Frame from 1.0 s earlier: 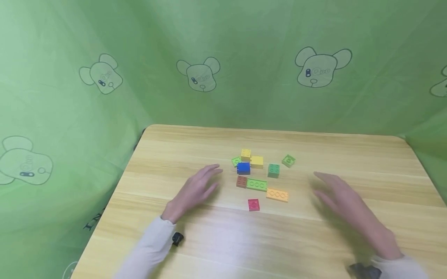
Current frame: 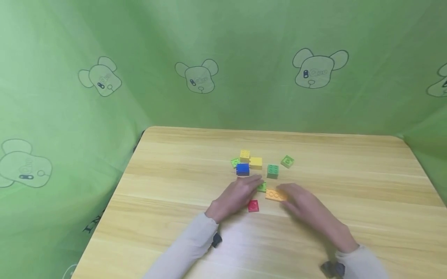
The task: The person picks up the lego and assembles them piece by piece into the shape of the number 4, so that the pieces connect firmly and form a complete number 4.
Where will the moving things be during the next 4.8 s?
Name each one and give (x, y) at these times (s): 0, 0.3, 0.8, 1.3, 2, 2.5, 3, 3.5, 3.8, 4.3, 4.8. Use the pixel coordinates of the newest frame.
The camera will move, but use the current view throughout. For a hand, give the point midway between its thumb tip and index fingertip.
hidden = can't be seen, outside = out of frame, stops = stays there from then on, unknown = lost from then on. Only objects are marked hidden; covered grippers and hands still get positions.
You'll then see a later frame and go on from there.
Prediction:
long lime green lego plate: (262, 188) (262, 188) (263, 190) (263, 193) (257, 191) (254, 195) (249, 192) (251, 191) (251, 191) (253, 189) (256, 190)
long orange lego plate: (275, 195) (273, 195) (274, 201) (274, 199) (280, 192) (282, 194) (280, 189) (279, 185) (276, 183) (269, 185) (268, 186)
left hand: (270, 183) (268, 186) (269, 189) (271, 192) (267, 190) (267, 189) (265, 193) (264, 192) (264, 191) (265, 186) (268, 185)
right hand: (289, 194) (285, 196) (284, 199) (283, 197) (287, 190) (288, 194) (288, 188) (288, 185) (285, 183) (276, 184) (273, 190)

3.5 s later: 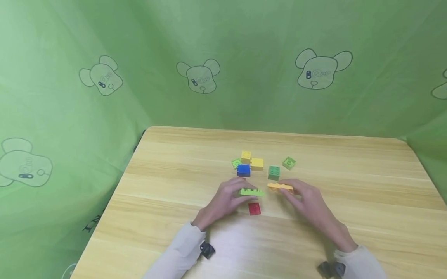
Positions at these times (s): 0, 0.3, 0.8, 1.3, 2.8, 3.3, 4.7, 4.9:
long lime green lego plate: (252, 193) (253, 193) (255, 190) (258, 192) (257, 192) (252, 191) (245, 185) (245, 184)
long orange lego plate: (280, 187) (278, 184) (270, 186) (270, 188) (269, 188) (266, 186) (257, 179) (257, 178)
left hand: (266, 193) (265, 192) (266, 188) (269, 187) (270, 188) (266, 187) (259, 181) (258, 181)
right hand: (290, 187) (287, 184) (278, 186) (274, 191) (276, 190) (279, 184) (259, 205) (259, 206)

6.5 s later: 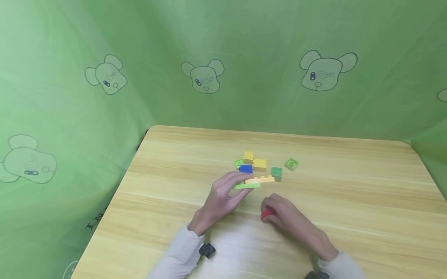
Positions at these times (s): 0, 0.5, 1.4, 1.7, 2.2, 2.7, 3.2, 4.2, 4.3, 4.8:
long lime green lego plate: (247, 186) (246, 185) (250, 188) (251, 188) (250, 194) (251, 197) (250, 199) (253, 194) stops
long orange lego plate: (260, 180) (259, 179) (263, 182) (264, 184) (263, 190) (264, 194) (263, 194) (265, 192) stops
small red lego piece: (267, 213) (269, 200) (273, 188) (272, 190) (271, 197) stops
left hand: (262, 183) (262, 182) (264, 185) (266, 186) (272, 193) (272, 195) (271, 195) (269, 192) stops
right hand: (272, 215) (276, 201) (285, 187) (285, 186) (281, 193) stops

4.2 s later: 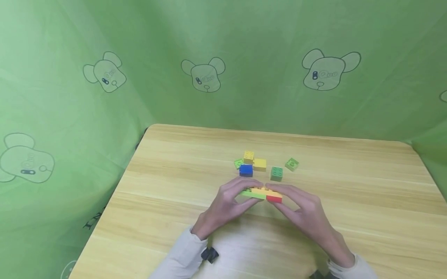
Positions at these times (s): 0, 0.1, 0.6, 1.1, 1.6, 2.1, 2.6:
long lime green lego plate: (254, 195) (254, 195) (254, 194) (257, 190) (258, 189) (260, 188) (264, 186)
long orange lego plate: (266, 192) (266, 192) (267, 191) (272, 189) (273, 188) (275, 187) (278, 185)
small red lego piece: (274, 199) (275, 199) (275, 198) (279, 196) (281, 195) (282, 194) (286, 193)
left hand: (271, 193) (271, 193) (270, 191) (267, 189) (265, 187) (262, 185) (248, 169)
right hand: (281, 195) (281, 195) (281, 194) (285, 191) (286, 191) (288, 190) (291, 189)

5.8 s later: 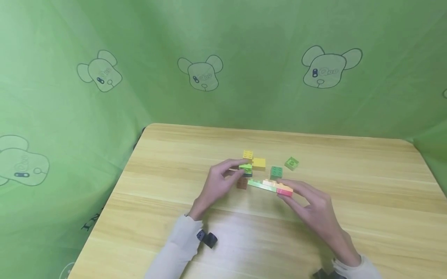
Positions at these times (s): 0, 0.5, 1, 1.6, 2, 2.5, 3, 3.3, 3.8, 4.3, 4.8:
long lime green lego plate: (262, 185) (262, 186) (262, 187) (262, 188) (261, 192) (260, 194) (260, 193) (260, 193) (260, 194) (260, 195) (257, 198)
long orange lego plate: (277, 184) (277, 185) (277, 186) (278, 187) (276, 189) (276, 190) (276, 190) (276, 190) (276, 191) (276, 192) (273, 193)
small lime green lego piece: (245, 167) (252, 173) (253, 176) (255, 180) (253, 185) (253, 187) (253, 186) (253, 186) (252, 188) (252, 190) (249, 192)
left hand: (256, 167) (261, 171) (263, 173) (269, 186) (269, 189) (269, 190) (269, 189) (268, 190) (268, 191) stops

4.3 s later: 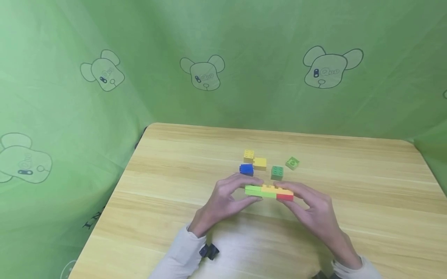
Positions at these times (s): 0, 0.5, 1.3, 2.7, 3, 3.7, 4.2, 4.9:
long lime green lego plate: (261, 194) (259, 196) (258, 195) (255, 197) (253, 197) stops
long orange lego plate: (277, 191) (274, 192) (273, 191) (270, 193) (268, 193) (266, 194) stops
small red lego piece: (285, 198) (282, 199) (281, 198) (278, 199) (276, 200) (274, 200) (273, 199) (272, 197)
small lime green lego piece: (254, 188) (251, 191) (250, 190) (248, 192) (247, 192) stops
right hand: (289, 193) (287, 194) (287, 194) (285, 195) (283, 195) stops

